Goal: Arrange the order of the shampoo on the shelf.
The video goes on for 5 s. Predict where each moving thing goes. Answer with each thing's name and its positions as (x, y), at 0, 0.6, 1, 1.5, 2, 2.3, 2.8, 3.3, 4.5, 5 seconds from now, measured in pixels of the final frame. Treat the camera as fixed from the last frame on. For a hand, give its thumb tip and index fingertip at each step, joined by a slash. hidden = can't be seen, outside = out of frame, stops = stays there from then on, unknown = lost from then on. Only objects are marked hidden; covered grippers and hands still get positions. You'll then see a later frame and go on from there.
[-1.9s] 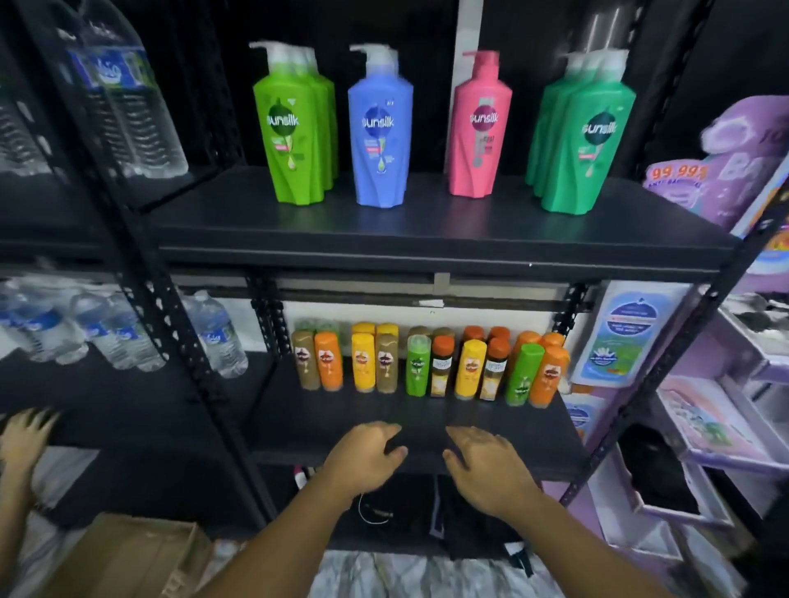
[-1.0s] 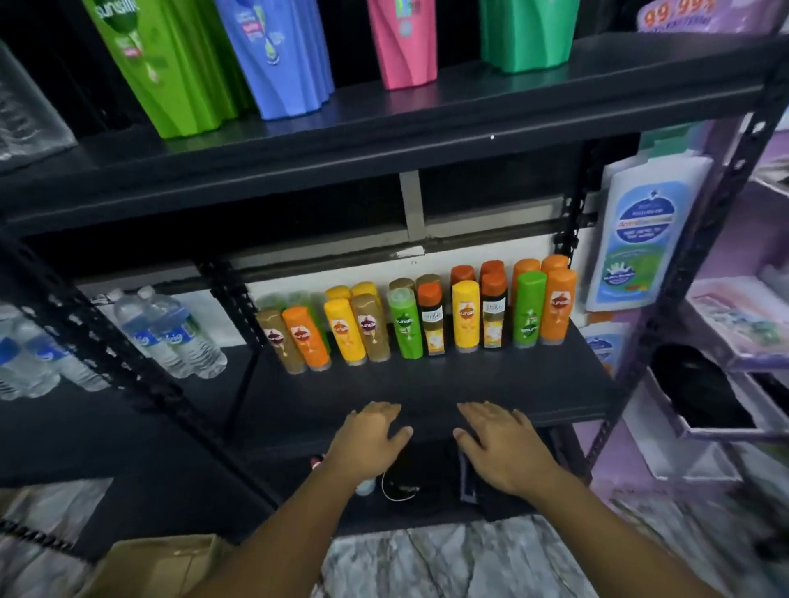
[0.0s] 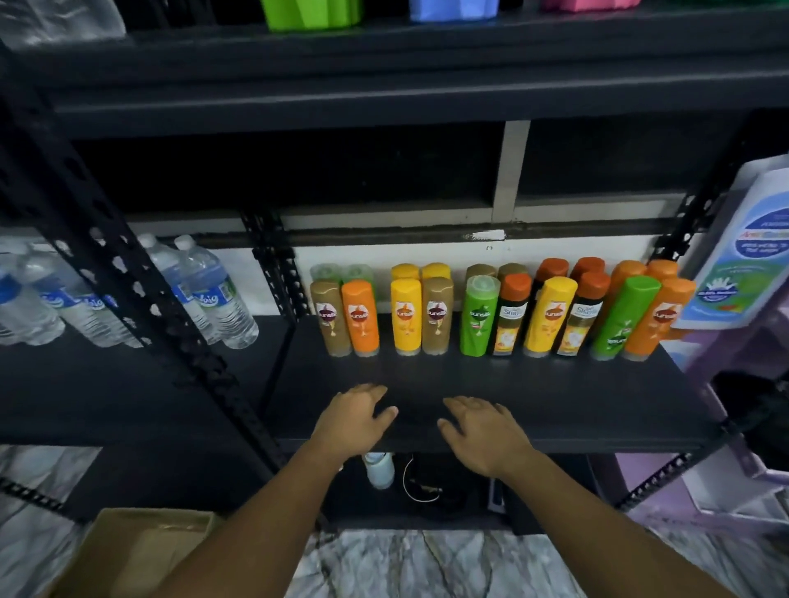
gold Sunsilk bottle: (330, 318) (330, 318) (330, 318) (330, 318) (332, 323) (332, 321) (338, 336) (384, 353) (432, 398) (432, 398)
orange Sunsilk bottle: (360, 318) (360, 318) (360, 318) (360, 318) (361, 321) (361, 317) (369, 334) (415, 349) (449, 351) (449, 351)
left hand: (393, 407)/(383, 385) (381, 394)/(373, 371) (382, 397)/(373, 375) (378, 398)/(370, 382) (348, 351)/(316, 323) (344, 345)/(328, 330) (349, 356)/(336, 343) (390, 370)/(380, 354) (459, 419)/(461, 398) (495, 379)/(495, 370)
right hand: (441, 419)/(446, 395) (392, 396)/(395, 369) (390, 399)/(392, 376) (390, 401)/(391, 378) (356, 355)/(373, 335) (354, 350)/(371, 329) (363, 365)/(379, 342) (409, 379)/(425, 350) (483, 404)/(483, 379) (491, 402)/(489, 377)

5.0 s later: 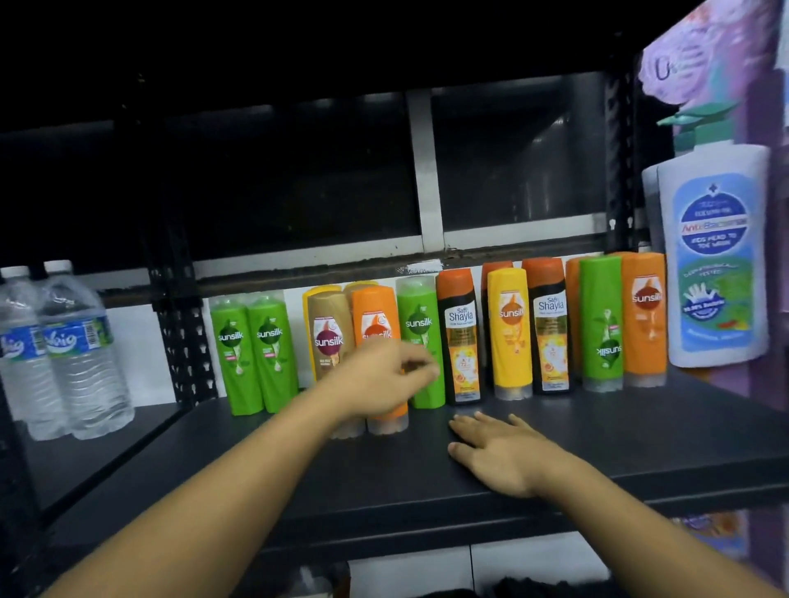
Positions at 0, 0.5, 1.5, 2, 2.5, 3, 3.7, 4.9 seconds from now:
green Sunsilk bottle: (422, 339) (423, 342) (418, 377) (414, 379) (255, 390) (225, 367) stops
left hand: (437, 368)/(440, 368) (436, 296)/(422, 267) (433, 311)/(418, 282) (444, 417)/(403, 348) (281, 417)/(244, 362) (239, 392)/(218, 360) (232, 405)/(214, 368) (410, 475)/(415, 458)
right hand: (451, 440)/(448, 416) (453, 437)/(450, 414) (460, 444)/(462, 435) (450, 451)/(448, 434) (296, 492)/(294, 461) (257, 484)/(258, 451) (259, 481)/(261, 446) (419, 466)/(414, 436)

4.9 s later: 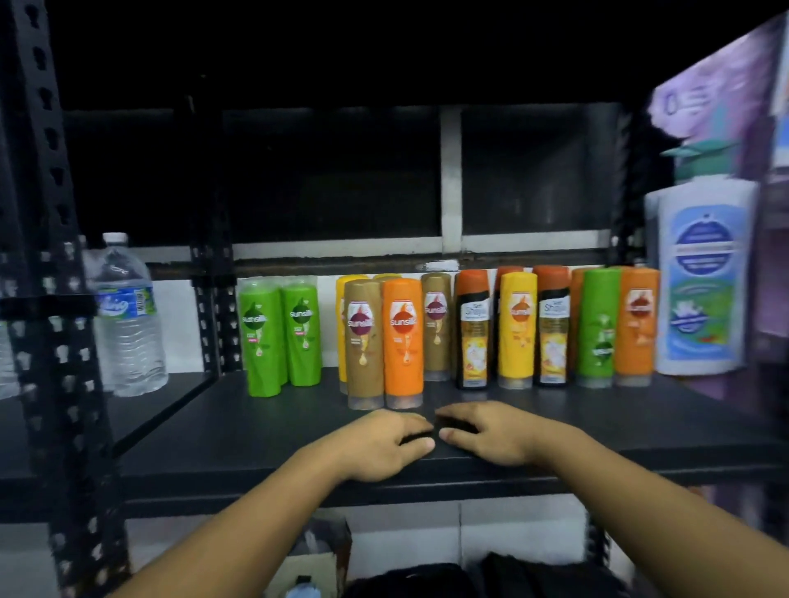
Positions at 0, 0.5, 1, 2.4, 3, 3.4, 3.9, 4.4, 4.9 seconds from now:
green Sunsilk bottle: (598, 328) (598, 328) (600, 327) (601, 340) (489, 399) (396, 410) (392, 358) (444, 356) (439, 358)
left hand: (433, 438)/(435, 427) (591, 420)/(574, 403) (588, 419)/(573, 398) (578, 408)/(547, 369) (461, 423)/(443, 387) (364, 433)/(351, 403) (387, 333)/(355, 295) (445, 343)/(436, 317) (406, 436)/(397, 424)
right hand: (441, 431)/(434, 409) (594, 407)/(594, 399) (598, 305)/(610, 265) (627, 307)/(597, 287) (539, 396)/(537, 374) (444, 422)/(444, 382) (440, 430)/(442, 404) (441, 424)/(443, 403) (435, 409)/(450, 370)

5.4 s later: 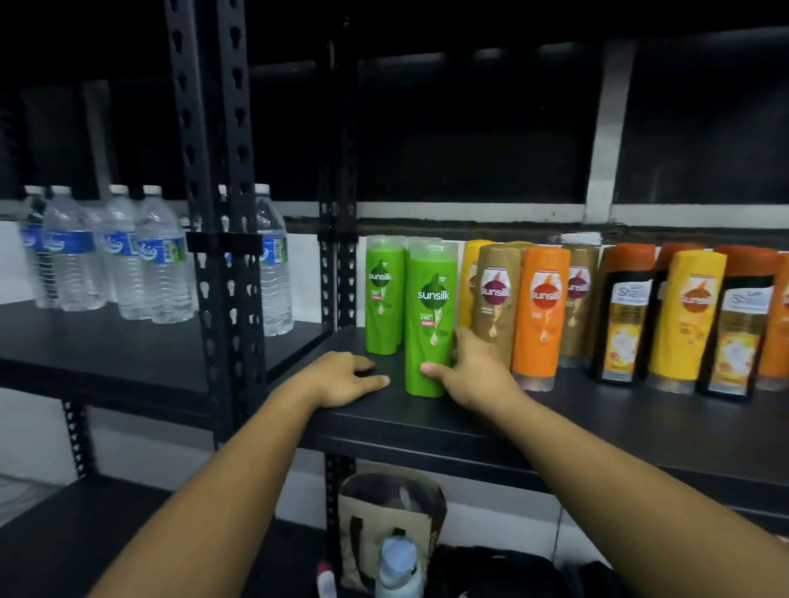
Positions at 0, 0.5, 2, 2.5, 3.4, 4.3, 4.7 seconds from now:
gold Sunsilk bottle: (496, 308) (496, 308) (496, 308) (498, 312) (495, 313) (560, 326) (620, 327)
orange Sunsilk bottle: (541, 317) (541, 317) (541, 317) (543, 318) (538, 319) (613, 340) (678, 343)
green Sunsilk bottle: (430, 319) (421, 298) stops
left hand: (387, 378)/(371, 365) (388, 377)/(372, 361) (467, 365)/(458, 340) (519, 341)/(493, 307) (508, 340)/(487, 298) (576, 362)/(549, 306) (635, 365)/(604, 310)
right hand: (420, 367)/(440, 341) (415, 337)/(436, 329) (517, 396)/(510, 381) (541, 314)/(567, 291) (537, 300)/(536, 284) (595, 325)/(623, 287) (656, 328)/(698, 290)

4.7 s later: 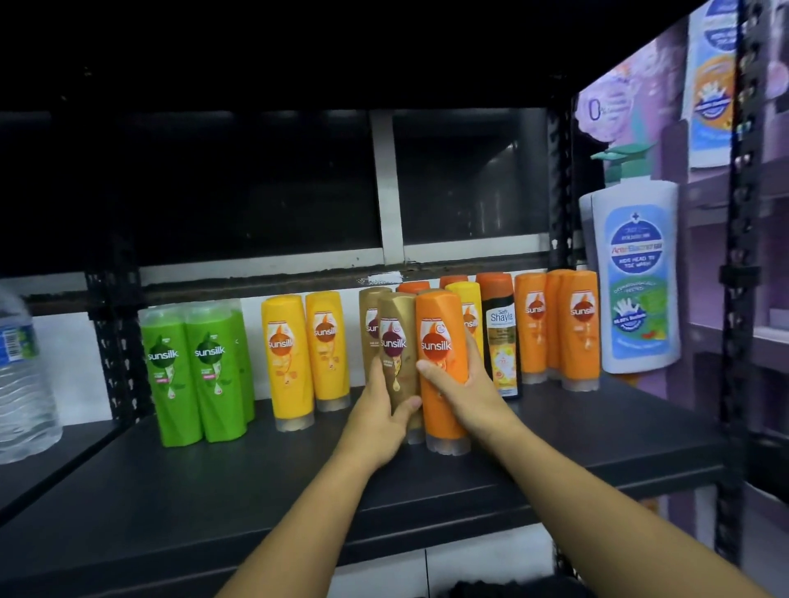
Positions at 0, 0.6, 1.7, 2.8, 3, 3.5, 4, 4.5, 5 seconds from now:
yellow Sunsilk bottle: (469, 317) (469, 317) (480, 354) (505, 372) (457, 384) (334, 371) (332, 356) (324, 356) (321, 358)
left hand: (419, 397)/(391, 349) (422, 419)/(391, 385) (425, 445)/(396, 443) (422, 444)/(394, 446) (407, 451)/(392, 443) (287, 417)/(276, 401) (301, 393)/(279, 362) (295, 393)/(271, 362) (278, 341)/(261, 322)
right hand: (419, 363)/(452, 320) (422, 413)/(453, 351) (463, 317)/(454, 277) (505, 418)/(515, 369) (459, 436)/(465, 380) (331, 412)/(348, 374) (331, 393)/(343, 362) (326, 402)/(337, 364) (317, 399)/(334, 362)

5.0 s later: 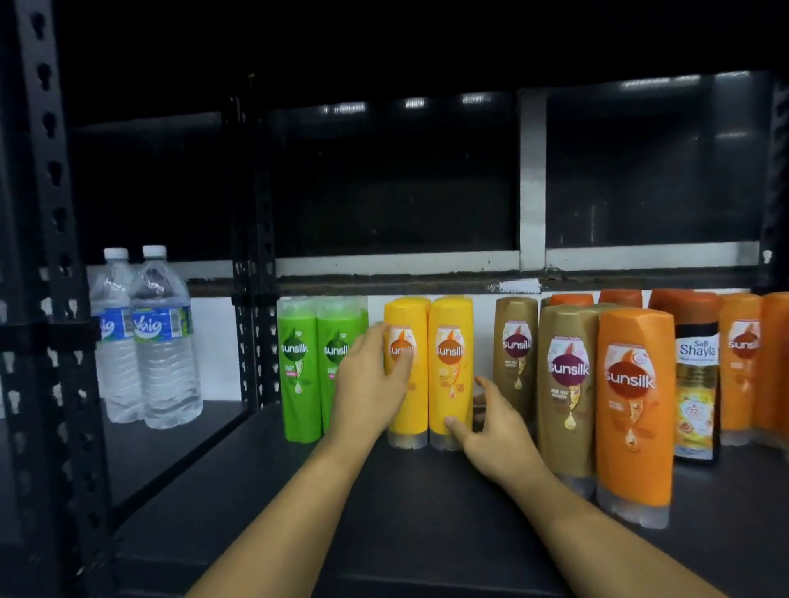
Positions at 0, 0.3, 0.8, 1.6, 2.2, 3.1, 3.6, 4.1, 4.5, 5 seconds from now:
left hand: (411, 348)/(393, 324) (430, 269)/(421, 264) (423, 304)/(417, 301) (468, 299)/(467, 297) (461, 294)/(478, 306) (461, 297)/(472, 308) (459, 293)/(470, 300) (417, 348)/(379, 305) (417, 388)/(399, 345) (414, 392)/(391, 347)
right hand: (445, 418)/(465, 378) (445, 416)/(465, 372) (446, 416)/(463, 371) (446, 415)/(465, 369) (446, 416)/(463, 371) (450, 415)/(462, 369) (449, 416)/(461, 372) (444, 408)/(482, 365) (443, 389)/(454, 354) (445, 391)/(457, 355)

